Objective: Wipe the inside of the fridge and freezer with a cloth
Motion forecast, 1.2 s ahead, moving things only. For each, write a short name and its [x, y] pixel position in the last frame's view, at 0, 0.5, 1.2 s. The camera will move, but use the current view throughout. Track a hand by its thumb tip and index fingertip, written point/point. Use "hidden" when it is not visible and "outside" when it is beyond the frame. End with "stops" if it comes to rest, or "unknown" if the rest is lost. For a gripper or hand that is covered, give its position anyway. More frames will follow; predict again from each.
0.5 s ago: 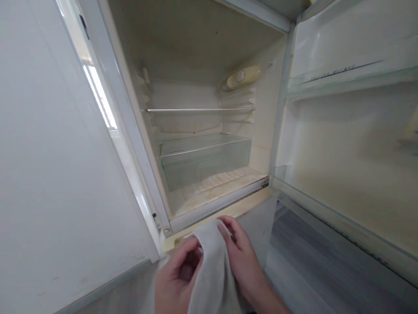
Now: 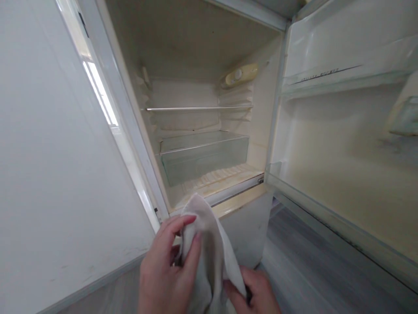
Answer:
light grey cloth: [208, 257] [223, 306] [223, 309]
left hand: [199, 234]/[193, 222] [188, 260]/[180, 234] [173, 294]/[175, 289]

